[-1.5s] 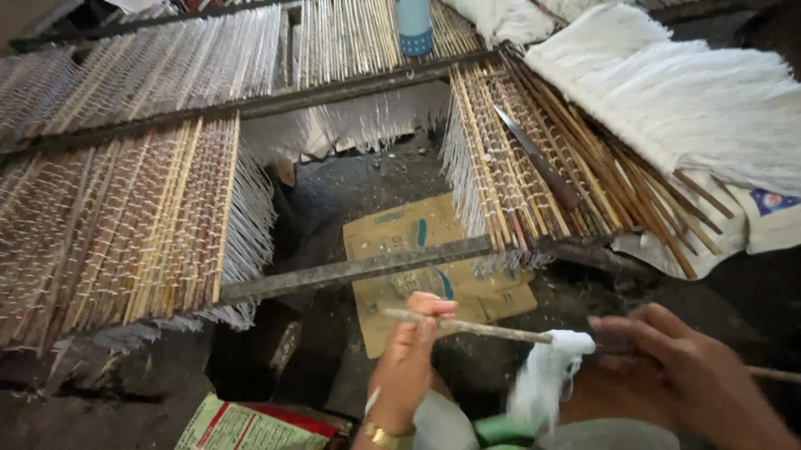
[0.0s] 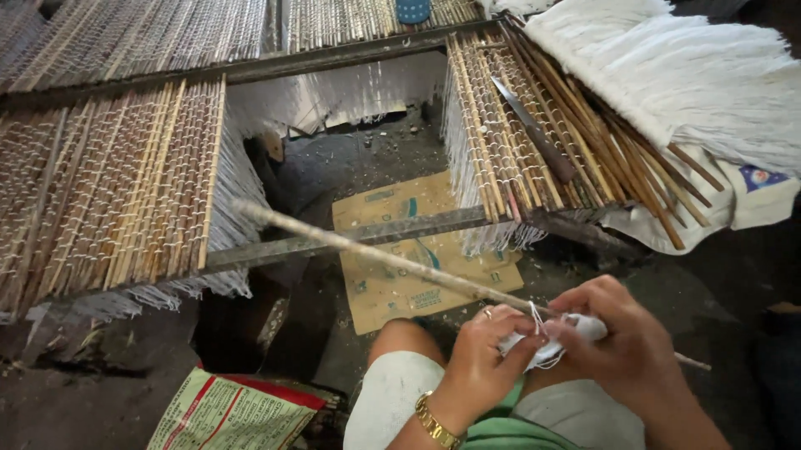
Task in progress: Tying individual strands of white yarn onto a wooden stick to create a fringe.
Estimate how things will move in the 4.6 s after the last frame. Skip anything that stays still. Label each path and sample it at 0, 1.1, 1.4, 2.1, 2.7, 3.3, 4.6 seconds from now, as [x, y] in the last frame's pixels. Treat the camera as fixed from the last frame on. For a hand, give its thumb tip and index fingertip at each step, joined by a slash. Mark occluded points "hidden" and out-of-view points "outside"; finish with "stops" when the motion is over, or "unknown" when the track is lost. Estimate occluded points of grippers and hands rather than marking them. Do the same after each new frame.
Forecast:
long pale wooden stick: [476, 290] [468, 268] [453, 275] [418, 274] [420, 256] [523, 260] [518, 233]
small bundle of white yarn strands: [557, 339] [535, 339] [540, 331] [535, 315] [514, 335] [585, 323] [596, 301]
left hand: [541, 334]/[541, 337] [471, 292]/[498, 299] [511, 311]/[523, 310] [475, 302]/[471, 273] [404, 263]/[417, 288] [347, 259]/[359, 267] [469, 286]/[482, 282]
right hand: [552, 325]/[555, 313] [583, 308]/[566, 305] [555, 312]/[555, 298] [544, 296]/[545, 286] [525, 291]/[517, 278] [597, 280]/[599, 262] [614, 283]/[612, 252]

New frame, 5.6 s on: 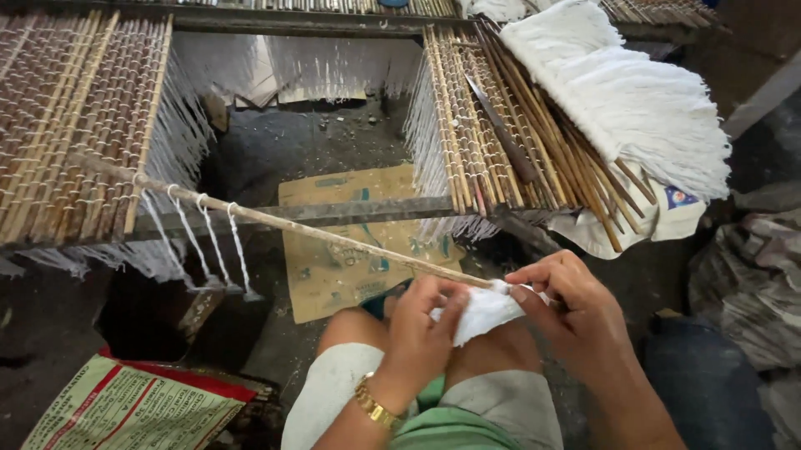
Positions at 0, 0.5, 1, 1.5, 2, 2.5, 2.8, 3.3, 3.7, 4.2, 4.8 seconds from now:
long pale wooden stick: [357, 245] [334, 246] [323, 237] [330, 230] [329, 230] [342, 244] [316, 246] [313, 251] [317, 255] [299, 238] [338, 221]
small bundle of white yarn strands: [488, 310] [498, 318] [499, 312] [498, 319] [502, 321] [498, 317] [484, 322] [503, 316] [499, 316] [494, 310] [472, 310]
left hand: [462, 291]/[463, 298] [468, 302]/[483, 301] [479, 309]/[487, 306] [475, 304]/[475, 299] [478, 300]/[478, 298] [486, 311]/[492, 306] [419, 285]/[432, 280] [462, 307]/[461, 283] [431, 291]/[435, 271] [427, 271]/[422, 275] [295, 246]/[311, 246]
right hand: [518, 289]/[511, 284] [499, 301]/[507, 297] [506, 296]/[504, 291] [504, 301]/[513, 294] [520, 284]/[517, 295] [494, 300]/[508, 295] [492, 293]/[517, 302] [497, 288]/[505, 294] [512, 287]/[512, 280] [516, 280]/[512, 269] [517, 271]/[519, 261]

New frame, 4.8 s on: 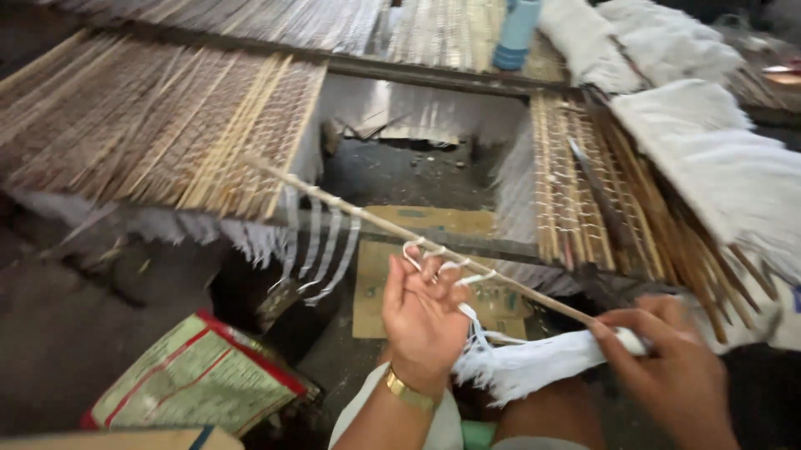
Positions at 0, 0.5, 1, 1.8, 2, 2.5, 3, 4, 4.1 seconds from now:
long pale wooden stick: [432, 246] [497, 231] [469, 270] [373, 246] [370, 239] [370, 239] [367, 230] [366, 225] [358, 229]
small bundle of white yarn strands: [544, 359] [621, 354] [598, 346] [570, 358] [567, 354] [555, 362] [561, 361] [559, 362] [566, 358]
left hand: [399, 257]/[413, 260] [394, 278]/[411, 303] [546, 324]/[560, 325] [548, 342]/[550, 333] [555, 347]/[564, 345] [516, 315]/[527, 329] [554, 335]/[557, 333] [534, 325]/[539, 329] [557, 342]/[560, 343]
right hand: [600, 331]/[603, 323] [683, 301]/[688, 299] [638, 332]/[621, 302] [606, 335]/[590, 325] [575, 339]/[585, 342] [583, 335]/[588, 341] [594, 335]/[581, 332] [584, 340]/[592, 341] [578, 340]/[586, 339]

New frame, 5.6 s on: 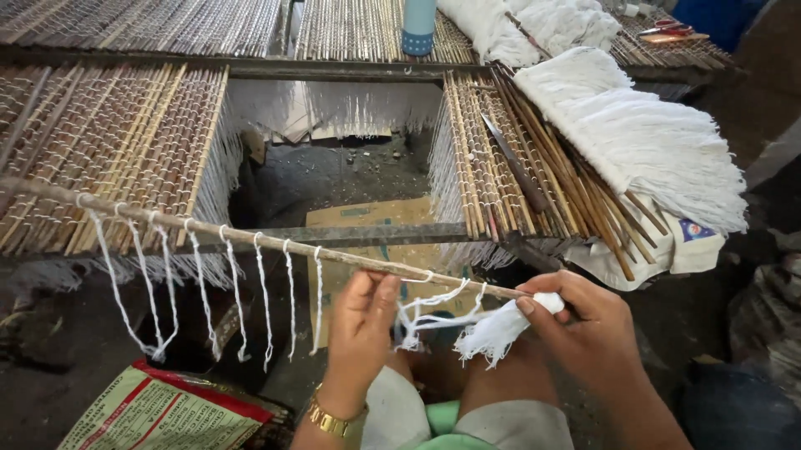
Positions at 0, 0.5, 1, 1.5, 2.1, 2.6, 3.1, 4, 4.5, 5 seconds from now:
long pale wooden stick: [269, 243] [262, 233] [308, 226] [351, 177] [255, 255] [267, 244] [267, 240] [266, 250] [263, 272] [268, 293]
small bundle of white yarn strands: [503, 328] [493, 336] [491, 316] [536, 300] [479, 340] [493, 330] [493, 329] [480, 334] [606, 350] hidden
left hand: [400, 283]/[409, 297] [419, 283]/[431, 298] [344, 268]/[357, 263] [374, 334]/[382, 341] [467, 296]/[472, 301] [461, 309]/[463, 308] [462, 298]/[468, 308] [471, 294]/[487, 294] [372, 286]/[387, 285] [366, 304]/[377, 297]
right hand: [524, 300]/[522, 296] [520, 297]/[517, 294] [529, 287]/[534, 288] [571, 242]/[579, 235] [514, 294]/[509, 289] [503, 299]/[513, 299] [506, 296]/[515, 298] [494, 301]/[491, 295] [710, 355]/[706, 334] [446, 327]/[458, 314]

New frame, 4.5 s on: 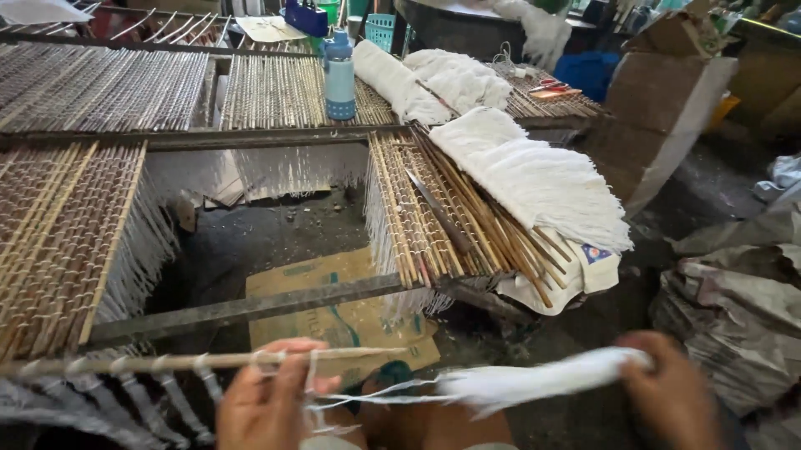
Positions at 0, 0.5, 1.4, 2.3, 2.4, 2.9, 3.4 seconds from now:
long pale wooden stick: [175, 363] [182, 385] [209, 362] [204, 298] [188, 287] [247, 223] [400, 228]
left hand: [301, 356]/[318, 353] [296, 378]/[309, 368] [409, 379]/[415, 366] [383, 349]/[405, 358] [386, 343]/[409, 349] [337, 358]/[344, 381] [168, 226]/[188, 172]
right hand: [628, 368]/[622, 349] [391, 384]/[403, 366] [437, 372]/[410, 358] [460, 343]/[434, 328] [462, 342]/[435, 331] [513, 296]/[477, 277] [601, 267]/[578, 254]

